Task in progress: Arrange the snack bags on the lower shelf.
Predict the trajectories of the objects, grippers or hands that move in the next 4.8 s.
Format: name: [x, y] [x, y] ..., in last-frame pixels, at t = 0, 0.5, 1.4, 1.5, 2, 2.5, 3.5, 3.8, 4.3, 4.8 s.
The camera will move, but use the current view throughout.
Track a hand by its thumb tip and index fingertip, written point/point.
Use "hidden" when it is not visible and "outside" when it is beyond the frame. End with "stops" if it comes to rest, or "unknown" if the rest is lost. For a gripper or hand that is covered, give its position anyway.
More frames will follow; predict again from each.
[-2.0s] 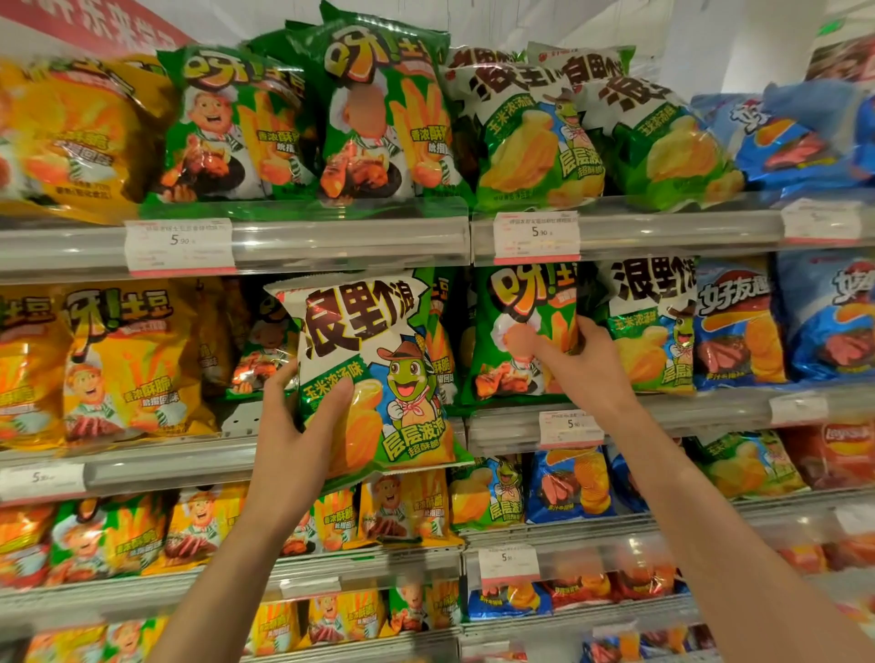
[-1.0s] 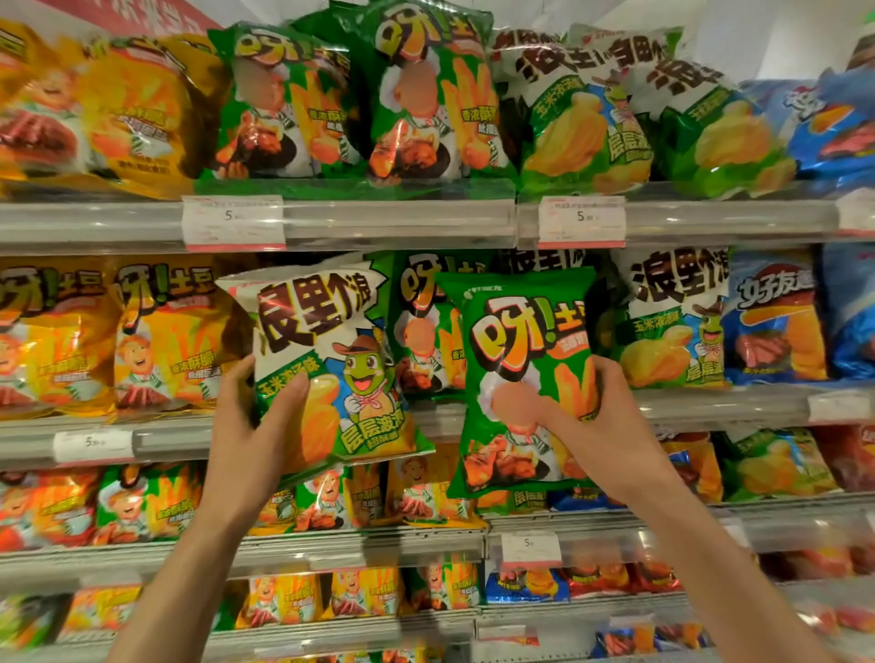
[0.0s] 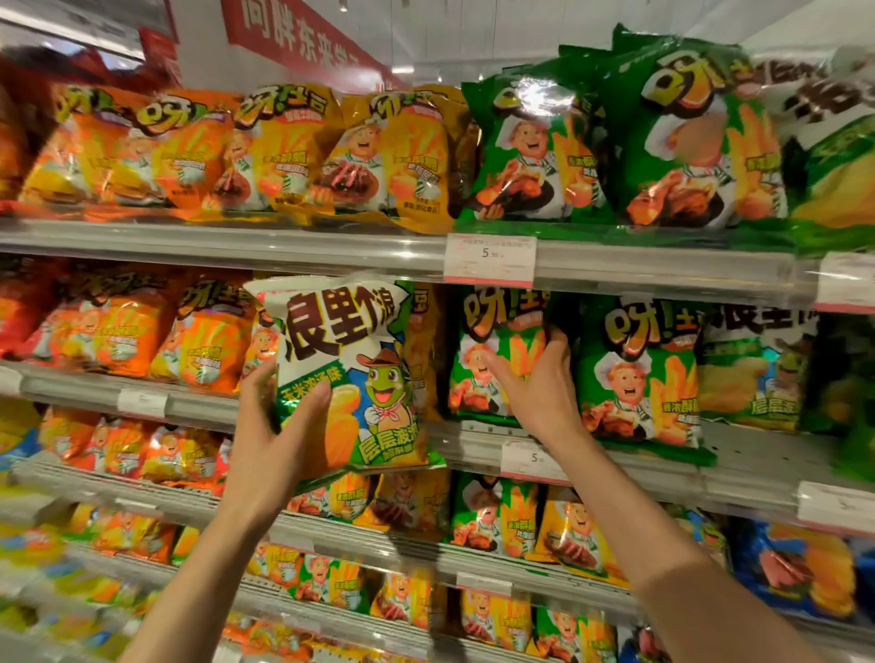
white and green corn chip bag: [342, 376] [408, 384] [776, 420] [782, 406] [750, 387] [768, 385] [775, 375] stops
left hand: [325, 385]/[286, 358] [387, 403]/[358, 370] [681, 381]/[622, 340] [696, 382]/[633, 336] [676, 383]/[630, 336] [671, 384]/[641, 333] [669, 401]/[641, 356] [671, 441]/[651, 413] [686, 554]/[685, 547] [822, 579]/[822, 573]
right hand: [481, 353]/[543, 333] [527, 366]/[553, 332] [870, 393]/[853, 399] [874, 377]/[857, 390] [842, 362]/[821, 362] [763, 393]/[862, 348] [806, 422]/[862, 383] [859, 488]/[874, 473] outside outside

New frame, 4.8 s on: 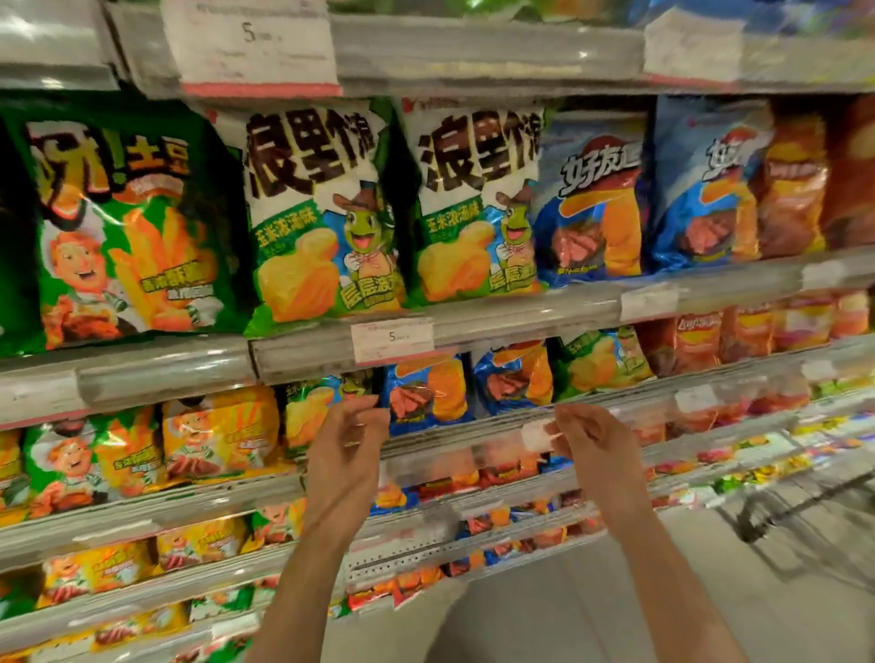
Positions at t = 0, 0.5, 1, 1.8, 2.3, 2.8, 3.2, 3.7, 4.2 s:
white and green corn chip bag: [602, 362] [602, 362] [601, 359] [625, 371] [602, 393] [484, 429] [372, 436] [337, 437] [352, 437]
blue potato chip bag: [427, 392] [427, 392] [427, 392] [427, 392] [427, 392] [427, 392] [427, 392] [423, 393] [474, 398]
left hand: [380, 411]/[384, 405] [517, 378]/[513, 368] [526, 381]/[516, 367] [568, 386]/[552, 374] [596, 402]/[570, 377] [490, 433]/[447, 415] [370, 439]/[342, 423] [329, 431]/[301, 419] [339, 438]/[312, 424]
right hand: [564, 412]/[557, 413] [662, 374]/[659, 370] [615, 349]/[619, 344] [648, 364]/[639, 374] [638, 384]/[611, 386] [505, 422]/[494, 414] [439, 404]/[445, 395] [433, 376]/[443, 381] [487, 375]/[491, 380]

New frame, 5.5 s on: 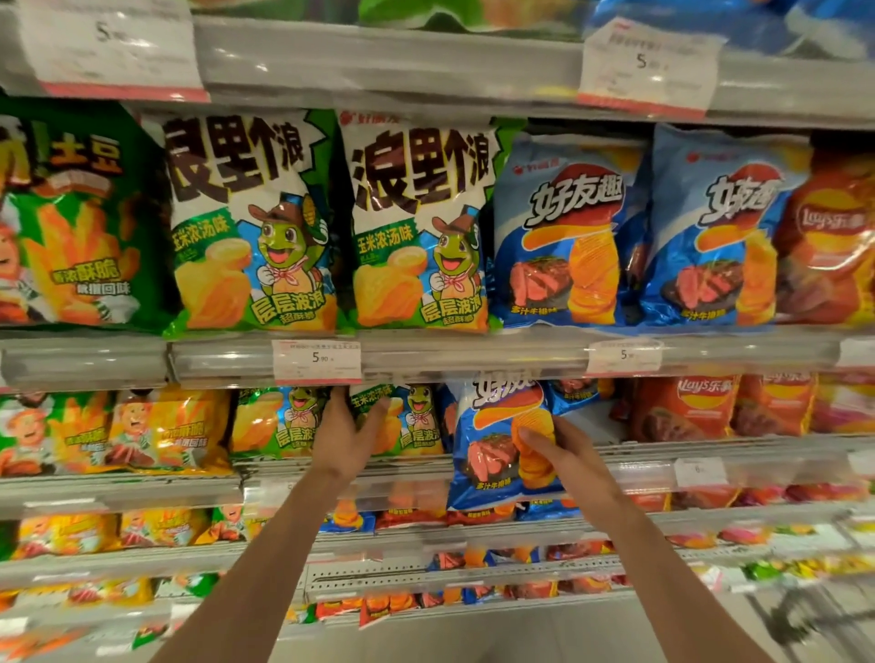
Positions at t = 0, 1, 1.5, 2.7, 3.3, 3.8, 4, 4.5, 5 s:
blue potato chip bag: [500, 440] [572, 413] [578, 412] [571, 414] stops
yellow potato stick bag: [170, 431] [170, 431] [170, 431] [170, 431] [170, 431] [171, 432] [177, 433] [160, 439] [62, 479]
left hand: [387, 395]/[357, 384] [505, 425]/[484, 395] [489, 419]/[476, 392] outside outside outside outside outside outside
right hand: [521, 430]/[521, 427] [595, 398]/[601, 390] [614, 413]/[618, 406] [210, 561]/[201, 566] [147, 447]/[134, 454] [160, 412]/[184, 435] [154, 411]/[197, 419] [156, 418]/[171, 421] [48, 497]/[79, 486]

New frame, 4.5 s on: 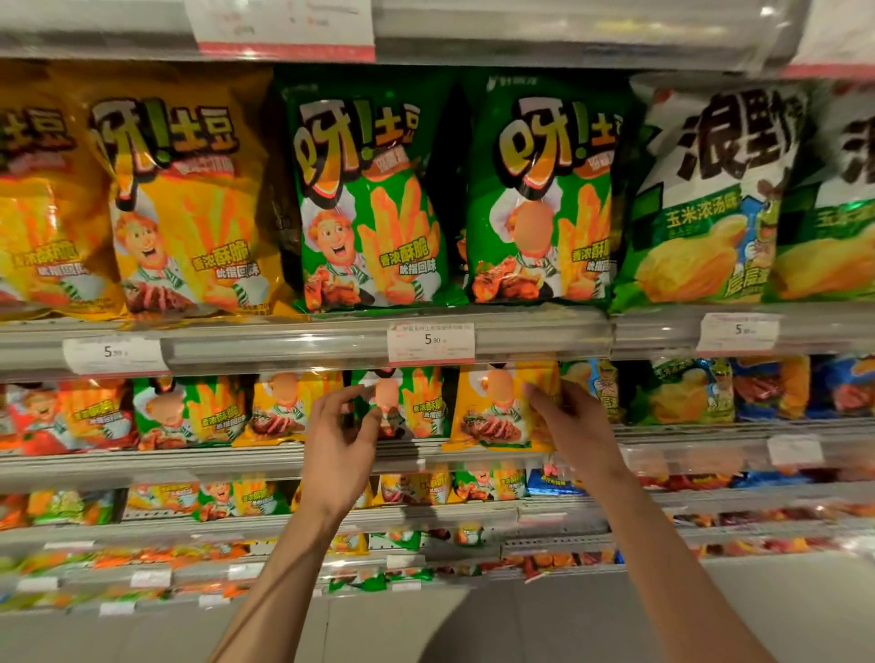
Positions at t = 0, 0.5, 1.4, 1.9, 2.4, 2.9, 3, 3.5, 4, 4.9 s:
yellow potato stick bag: [503, 406] [453, 441] [77, 492] [23, 499] [5, 468] outside outside [12, 467] [144, 423] [186, 404]
green potato stick bag: [189, 411] [189, 411] [189, 411] [189, 411] [173, 405] [145, 406] [137, 411] [175, 451] [222, 447] [242, 445]
left hand: [374, 408]/[369, 389] [422, 448]/[408, 416] outside outside outside outside outside outside [73, 403]/[97, 398] [171, 401]/[150, 391]
right hand: [530, 387]/[529, 390] [471, 457]/[480, 448] [66, 541]/[106, 507] [151, 445]/[183, 425] [179, 400]/[224, 389] [154, 379]/[199, 356] [148, 383]/[187, 373] [193, 439]/[210, 434] [251, 436]/[257, 424] [261, 441]/[287, 420]

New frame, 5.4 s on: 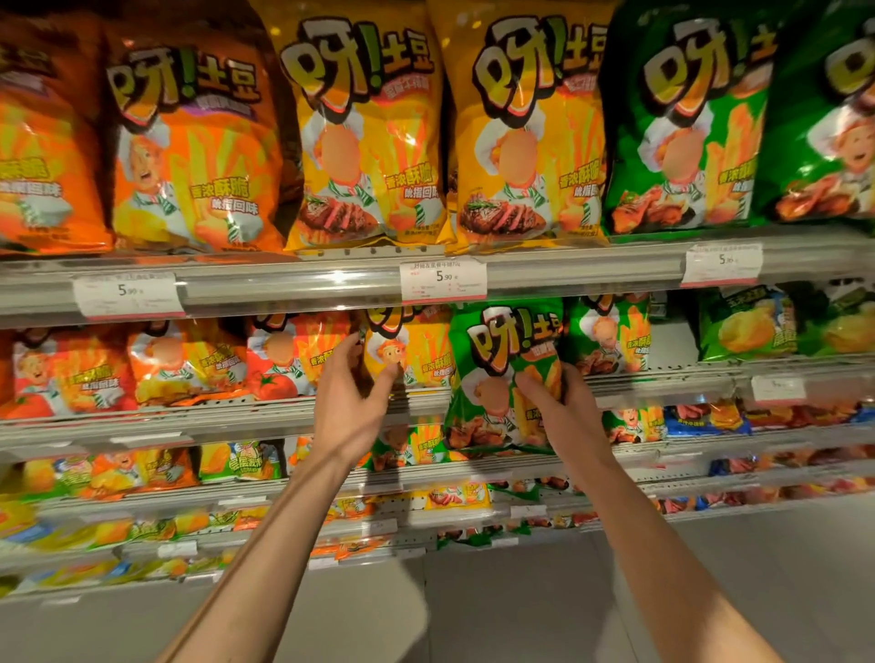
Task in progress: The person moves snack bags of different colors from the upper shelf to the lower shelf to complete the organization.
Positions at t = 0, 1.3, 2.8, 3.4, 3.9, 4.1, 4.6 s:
green potato stick bag: [506, 376] [712, 341] [681, 329] [688, 331] stops
left hand: [397, 360]/[359, 334] [621, 342]/[575, 329] [585, 349]/[544, 320] [541, 402]/[518, 388] [325, 486]/[322, 471] [193, 542]/[191, 523] [4, 493]/outside
right hand: [522, 371]/[531, 357] [743, 318]/[732, 318] [671, 336]/[698, 306] [697, 372]/[703, 363] [525, 466]/[519, 464] [421, 492]/[415, 495] [248, 422]/[237, 429]

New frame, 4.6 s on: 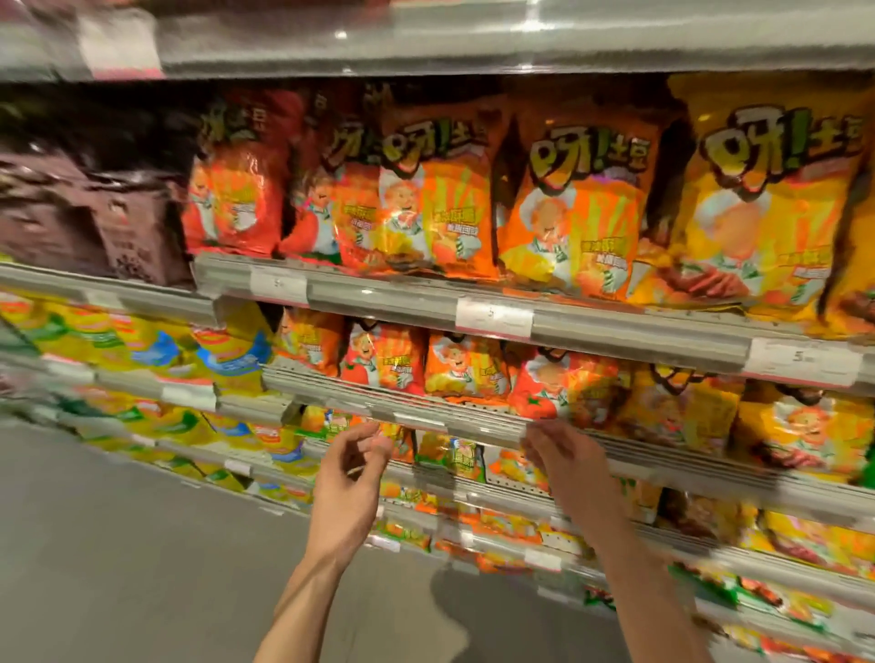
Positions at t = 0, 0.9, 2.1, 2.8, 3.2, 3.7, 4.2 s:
red potato stick bag: [563, 385] [563, 385] [547, 384] [503, 408] [388, 406] [266, 377] [202, 368]
left hand: [384, 442]/[383, 434] [382, 372]/[382, 364] [521, 369]/[514, 365] [485, 382]/[485, 367] [367, 399]/[371, 378] [242, 382]/[244, 356] [183, 380]/[172, 354]
right hand: [533, 436]/[525, 440] [540, 421]/[530, 411] [584, 372]/[584, 378] [529, 426]/[530, 401] [401, 418]/[400, 421] [268, 387]/[277, 381] [295, 341]/[321, 335]

